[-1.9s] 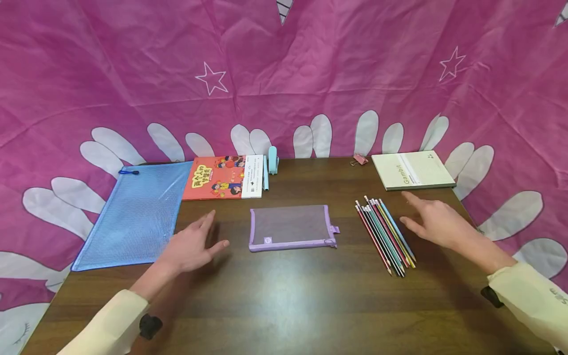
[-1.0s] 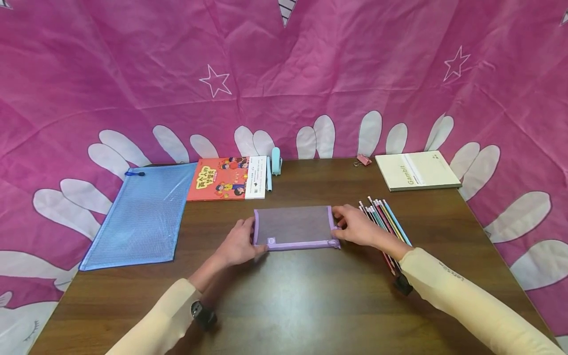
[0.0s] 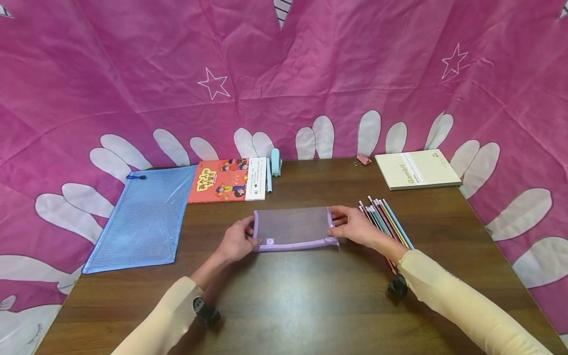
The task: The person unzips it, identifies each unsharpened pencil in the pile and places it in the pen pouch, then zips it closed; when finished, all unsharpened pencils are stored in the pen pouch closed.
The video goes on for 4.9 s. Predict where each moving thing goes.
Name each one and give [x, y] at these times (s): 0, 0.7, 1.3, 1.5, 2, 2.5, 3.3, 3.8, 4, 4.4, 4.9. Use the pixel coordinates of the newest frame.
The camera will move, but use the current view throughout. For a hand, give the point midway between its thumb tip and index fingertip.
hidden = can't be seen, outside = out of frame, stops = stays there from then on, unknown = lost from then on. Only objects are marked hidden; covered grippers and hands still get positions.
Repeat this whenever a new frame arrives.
purple mesh pen pouch: [294, 228] [294, 226] [294, 228] [293, 226] [293, 227] [294, 227] [295, 225] [295, 226] [295, 227] [297, 227] [306, 225]
left hand: [255, 230] [316, 239] [331, 241] [332, 244] [332, 249] [334, 248] [330, 242] [328, 240] [328, 244] [320, 246] [272, 247]
right hand: [325, 222] [327, 222] [328, 222] [328, 222] [328, 223] [329, 223] [329, 222] [330, 224] [330, 224] [332, 224] [341, 220]

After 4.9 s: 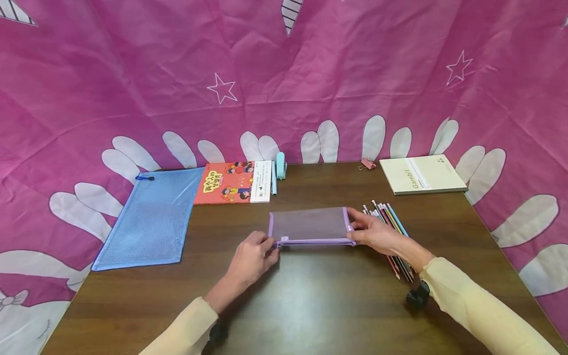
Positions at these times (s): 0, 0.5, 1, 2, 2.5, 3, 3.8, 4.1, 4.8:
sharpened red pencil: [393, 267] [393, 267] [393, 267] [393, 267] [393, 267] [393, 267] [393, 267] [374, 252] [349, 257]
sharpened black pencil: hidden hidden hidden hidden [383, 242] [383, 242] [383, 242] [377, 241] [373, 248]
left hand: [275, 248] [259, 250] [263, 255] [300, 251] [299, 243] stops
right hand: [344, 223] [344, 224] [343, 225] [341, 224] [378, 225] [381, 234] stops

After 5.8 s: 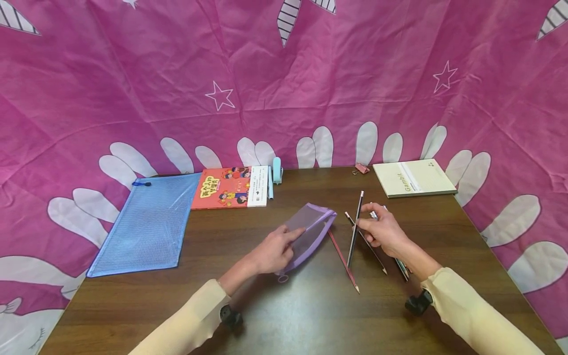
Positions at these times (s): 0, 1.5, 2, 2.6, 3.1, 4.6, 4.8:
unsharpened black striped pencil: [355, 230] [306, 228] [299, 222] hidden hidden hidden hidden
left hand: [296, 239] [295, 232] [286, 224] [288, 224] [290, 226] stops
right hand: [356, 218] [312, 221] [330, 214] [361, 220] [379, 235] stops

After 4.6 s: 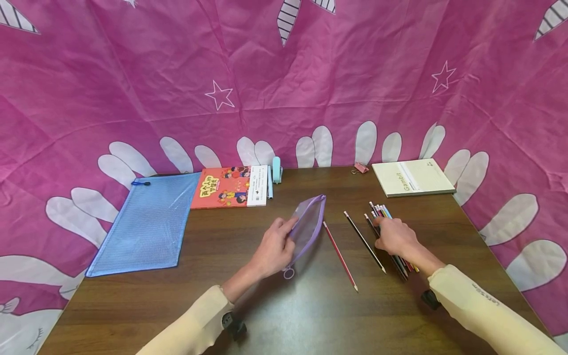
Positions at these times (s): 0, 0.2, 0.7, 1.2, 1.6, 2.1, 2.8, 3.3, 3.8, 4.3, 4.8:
unsharpened black striped pencil: [383, 246] [382, 243] [372, 234] [349, 222] [331, 218] [313, 225] [300, 227] hidden hidden hidden hidden
right hand: [374, 235] [374, 232] [367, 221] [349, 212] [335, 210] [316, 218] [312, 222] [361, 225] [384, 232] [383, 227] [379, 228]

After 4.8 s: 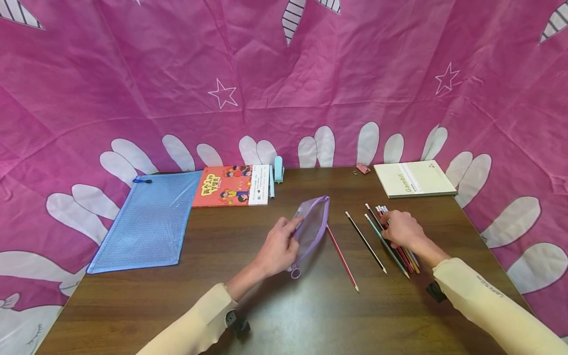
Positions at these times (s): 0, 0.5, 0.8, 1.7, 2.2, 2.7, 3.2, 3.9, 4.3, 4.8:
unsharpened black-and-white patterned pencil: [385, 237] [384, 236] [383, 230] [342, 219] [325, 217] [315, 225] [304, 227] hidden hidden hidden
right hand: [381, 229] [378, 228] [376, 223] [341, 214] [325, 213] [313, 224] [309, 227] [365, 217] [386, 229] [386, 229]

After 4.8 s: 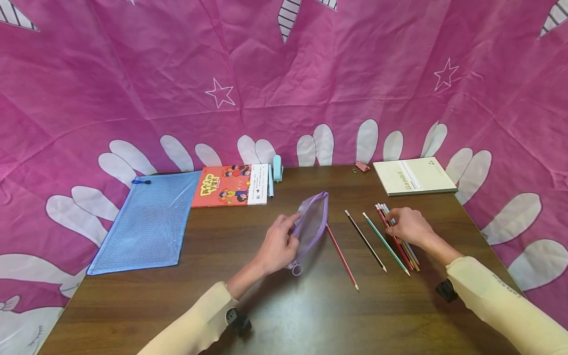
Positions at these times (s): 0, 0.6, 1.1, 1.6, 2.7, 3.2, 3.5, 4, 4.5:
unsharpened red pencil: [394, 239] [390, 237] [388, 238] [383, 235] [353, 213] [326, 211] [320, 217] [314, 226] [315, 228]
right hand: [386, 227] [383, 227] [381, 225] [382, 222] [356, 200] [334, 199] [326, 205] [315, 217] [311, 225]

